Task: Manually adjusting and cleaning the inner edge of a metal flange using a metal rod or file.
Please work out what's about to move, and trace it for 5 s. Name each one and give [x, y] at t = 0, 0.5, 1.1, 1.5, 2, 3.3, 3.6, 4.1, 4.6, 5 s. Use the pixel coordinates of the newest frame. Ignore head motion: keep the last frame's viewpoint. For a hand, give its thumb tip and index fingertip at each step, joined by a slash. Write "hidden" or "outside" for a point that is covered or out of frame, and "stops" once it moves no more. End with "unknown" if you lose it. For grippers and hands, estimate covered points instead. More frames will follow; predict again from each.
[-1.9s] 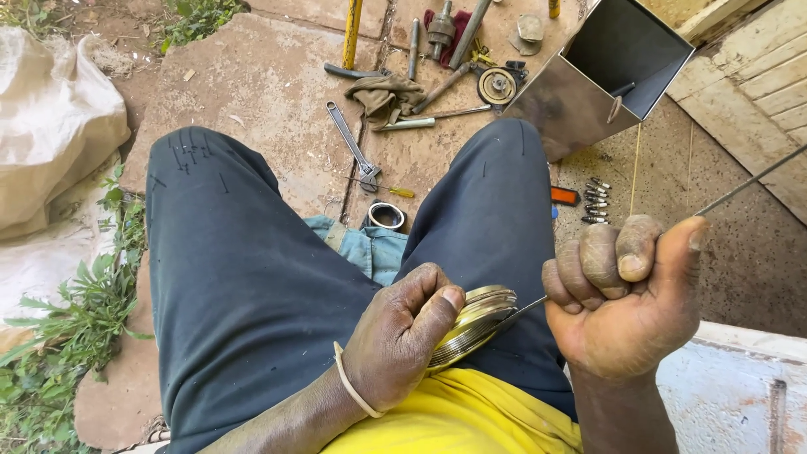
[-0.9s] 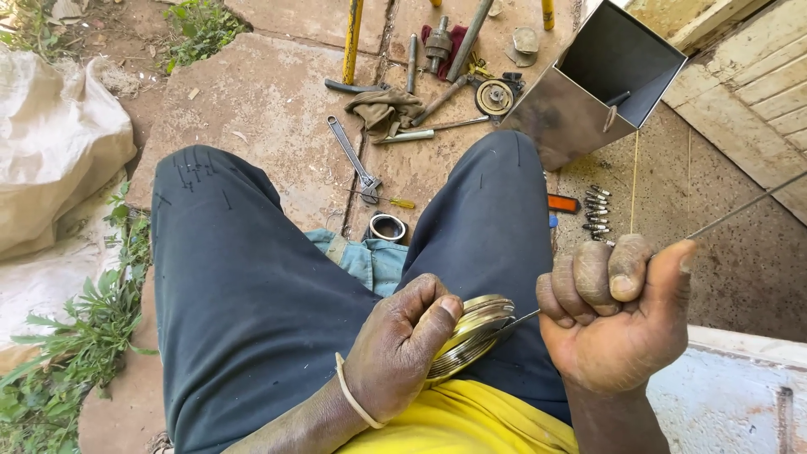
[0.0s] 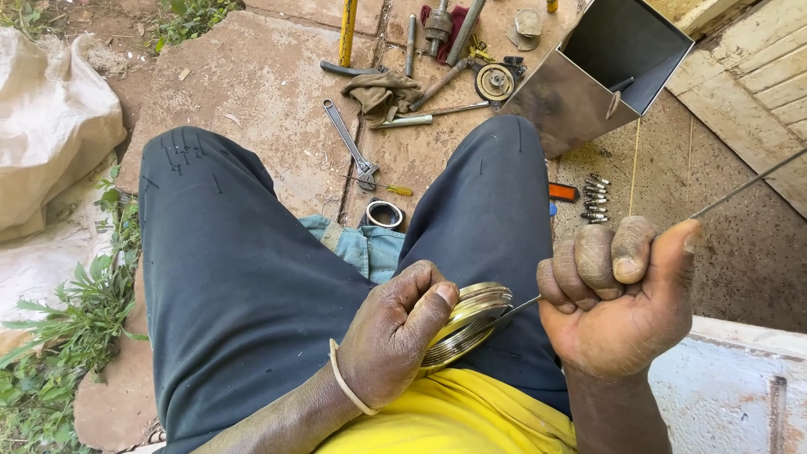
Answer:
long thin metal blade: [686, 221] [684, 241] [643, 221] [664, 209] [667, 212] [678, 226] [675, 228] [680, 220] [694, 249] [680, 244]
left hand: [448, 285]/[442, 319] [438, 285]/[442, 318] [433, 285]/[434, 315] [430, 284]/[434, 315] [439, 289]/[436, 321] [435, 284]/[439, 315] stops
right hand: [692, 230]/[625, 277] [699, 249]/[625, 288] [654, 233]/[590, 279] [669, 219]/[600, 268] [668, 220]/[608, 270] [687, 230]/[622, 265] [683, 236]/[618, 272] [688, 229]/[622, 267] [706, 263]/[623, 285] [688, 254]/[611, 283]

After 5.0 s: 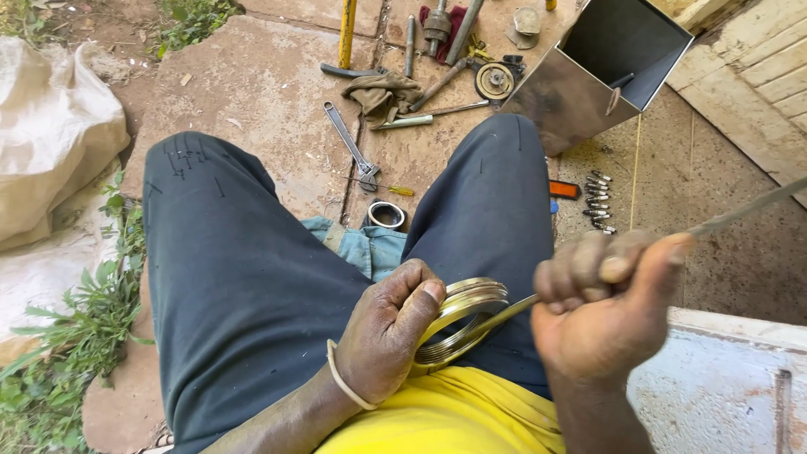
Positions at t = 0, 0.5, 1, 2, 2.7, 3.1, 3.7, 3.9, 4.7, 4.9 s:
threaded metal flange ring: [456, 322] [433, 325] [456, 317] [478, 312] [479, 315] [475, 316] [476, 310] stops
long thin metal blade: [677, 238] [610, 260] [734, 267] [728, 269] [715, 252] [692, 242] [687, 279] [703, 273] [690, 264] [692, 265]
left hand: [436, 281]/[435, 315] [413, 271]/[429, 304] [450, 265]/[433, 322] [468, 277]/[444, 330] [461, 281]/[430, 328] [456, 278]/[423, 322] [454, 270]/[434, 317] [459, 272]/[444, 319] [471, 274]/[443, 318] [472, 274]/[448, 323]
right hand: [685, 248]/[610, 278] [638, 249]/[561, 257] [753, 285]/[642, 295] [796, 266]/[681, 311] [747, 271]/[636, 315] [713, 251]/[616, 303] [701, 268]/[615, 322] [723, 250]/[641, 313] [657, 227]/[630, 304] [664, 226]/[631, 305]

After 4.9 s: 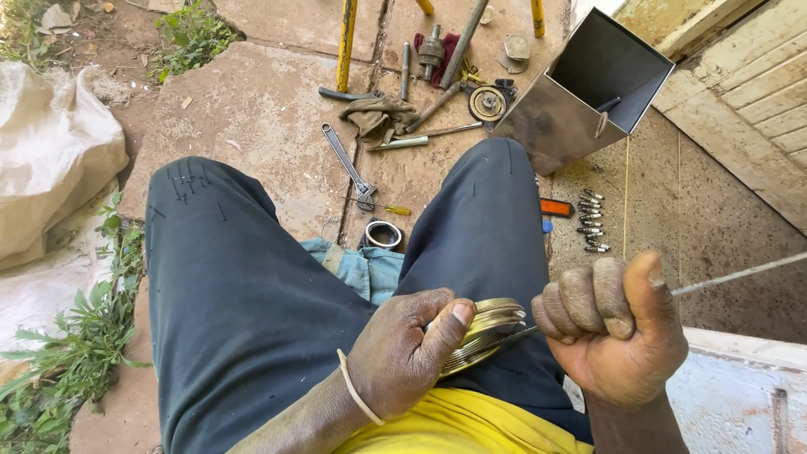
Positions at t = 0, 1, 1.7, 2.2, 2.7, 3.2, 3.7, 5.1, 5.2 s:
threaded metal flange ring: [477, 335] [475, 339] [472, 339] [460, 337] [451, 336] [469, 337] [476, 342] [468, 337] [463, 339]
long thin metal blade: [675, 293] [679, 313] [676, 324] [646, 312] [631, 306] [669, 302] [675, 304] [655, 310] [636, 322]
left hand: [466, 300]/[444, 348] [457, 305]/[431, 350] [455, 307]/[428, 351] [439, 301]/[417, 344] [431, 299]/[423, 344] [445, 301]/[429, 347] [453, 309]/[436, 354] [449, 306]/[431, 348] [452, 307]/[430, 347]
right hand: [647, 255]/[620, 331] [637, 277]/[619, 349] [614, 289]/[603, 365] [621, 267]/[588, 339] [608, 265]/[572, 336] [635, 256]/[607, 330] [640, 260]/[613, 338] [613, 276]/[590, 345] [592, 298]/[573, 365]

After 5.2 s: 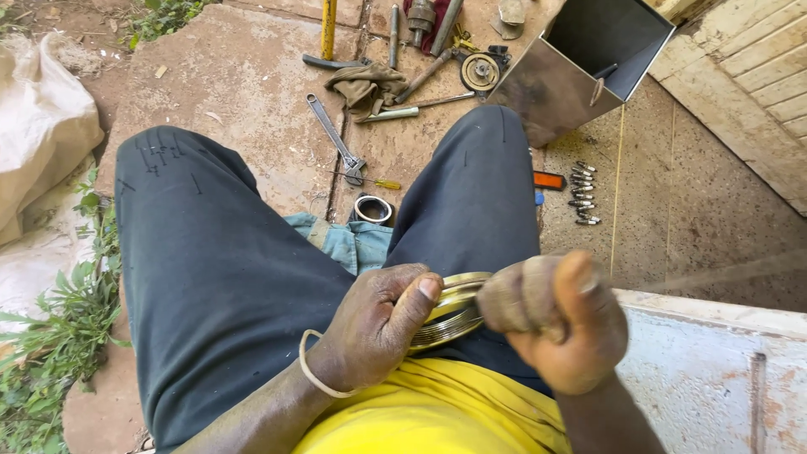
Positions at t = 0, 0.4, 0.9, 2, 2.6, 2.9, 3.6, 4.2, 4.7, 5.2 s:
threaded metal flange ring: [448, 310] [448, 309] [437, 311] [462, 312] [475, 310] [478, 307] [501, 303] [493, 300] [488, 291] [485, 289]
long thin metal blade: [624, 289] [627, 280] [612, 276] [754, 310] [683, 321] [708, 291] [685, 289] [682, 273] [674, 254] [659, 244]
left hand: [435, 278]/[414, 320] [427, 273]/[410, 319] [424, 273]/[403, 315] [454, 279]/[431, 324] [472, 277]/[432, 319] [476, 273]/[437, 317] [503, 279]/[457, 321] [489, 262]/[464, 315] [484, 251]/[456, 307] [478, 244]/[458, 301]
right hand: [579, 264]/[558, 334] [588, 236]/[561, 311] [577, 244]/[548, 316] [806, 329]/[733, 332] [758, 344]/[630, 357] [767, 298]/[669, 328] [741, 290]/[656, 324] [744, 282]/[653, 311] [739, 260]/[648, 291] [721, 241]/[633, 282]

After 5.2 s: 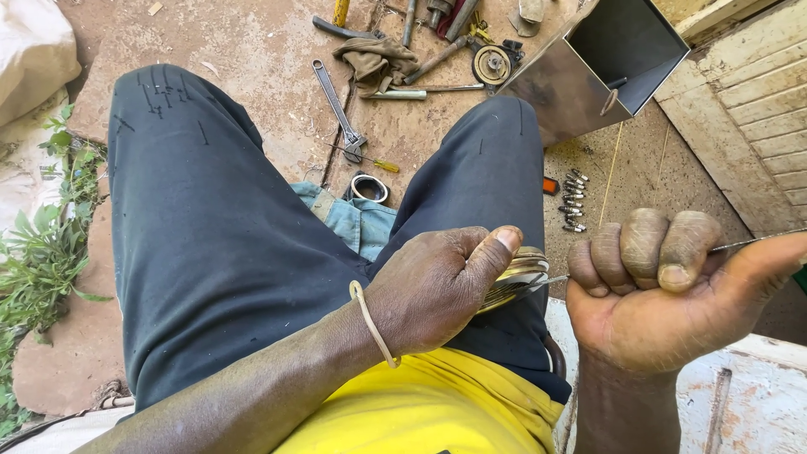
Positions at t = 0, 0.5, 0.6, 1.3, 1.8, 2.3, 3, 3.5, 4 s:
threaded metal flange ring: [511, 277] [514, 279] [516, 280] [499, 283] [498, 282] [497, 280] [495, 278] [473, 287] [504, 250]
long thin metal blade: [719, 250] [715, 268] [709, 268] [674, 253] [684, 252] [685, 271] [790, 269] [522, 254] [596, 226]
left hand: [512, 232]/[478, 287] [517, 238]/[480, 293] [518, 240]/[483, 292] [506, 235]/[461, 284] [498, 227]/[461, 279] [498, 227]/[457, 274] [487, 237]/[469, 247] [467, 245]/[432, 252] [489, 212]/[470, 188]
right hand: [801, 252]/[673, 285] outside/[662, 303] [805, 281]/[656, 304] [759, 252]/[627, 294] [783, 241]/[640, 298] [754, 284]/[609, 326] outside/[788, 242] [506, 270]/[518, 262] [550, 234]/[536, 223]

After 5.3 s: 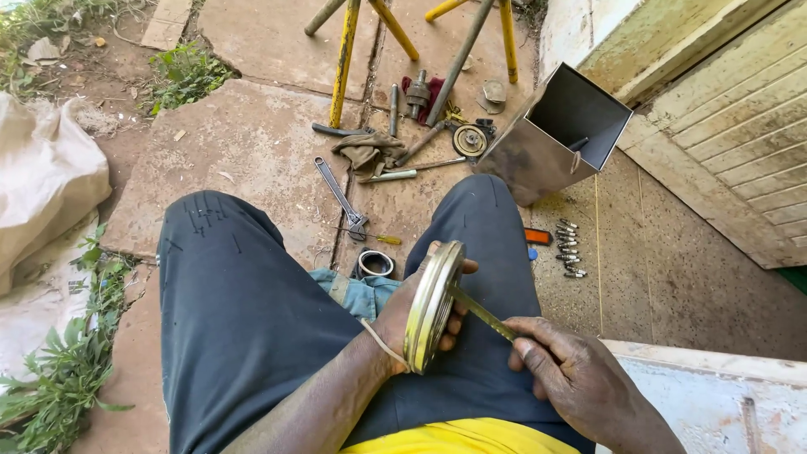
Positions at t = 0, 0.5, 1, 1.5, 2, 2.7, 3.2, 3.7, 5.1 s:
threaded metal flange ring: [434, 306] [418, 295] [420, 298] [473, 303] [478, 311] [477, 316] [462, 336] [418, 407] [400, 394]
long thin metal blade: [511, 335] [586, 309] [668, 312] [678, 322] [652, 301] [633, 271] [625, 281] [620, 328] [538, 453]
left hand: [436, 245]/[478, 269] [431, 260]/[460, 266] [420, 255]/[457, 266] [437, 245]/[445, 262] [436, 256]/[442, 281] [442, 258]/[449, 282] [455, 276]/[454, 298] [435, 339]/[442, 359] [425, 346]/[396, 372]
right hand: [521, 345]/[504, 324] [563, 321]/[547, 310] [649, 307]/[610, 296] [620, 314]/[599, 309] [567, 315]/[545, 304] [562, 284]/[564, 270] [562, 289]/[568, 278] [559, 340]/[565, 332] [487, 430]/[466, 404]

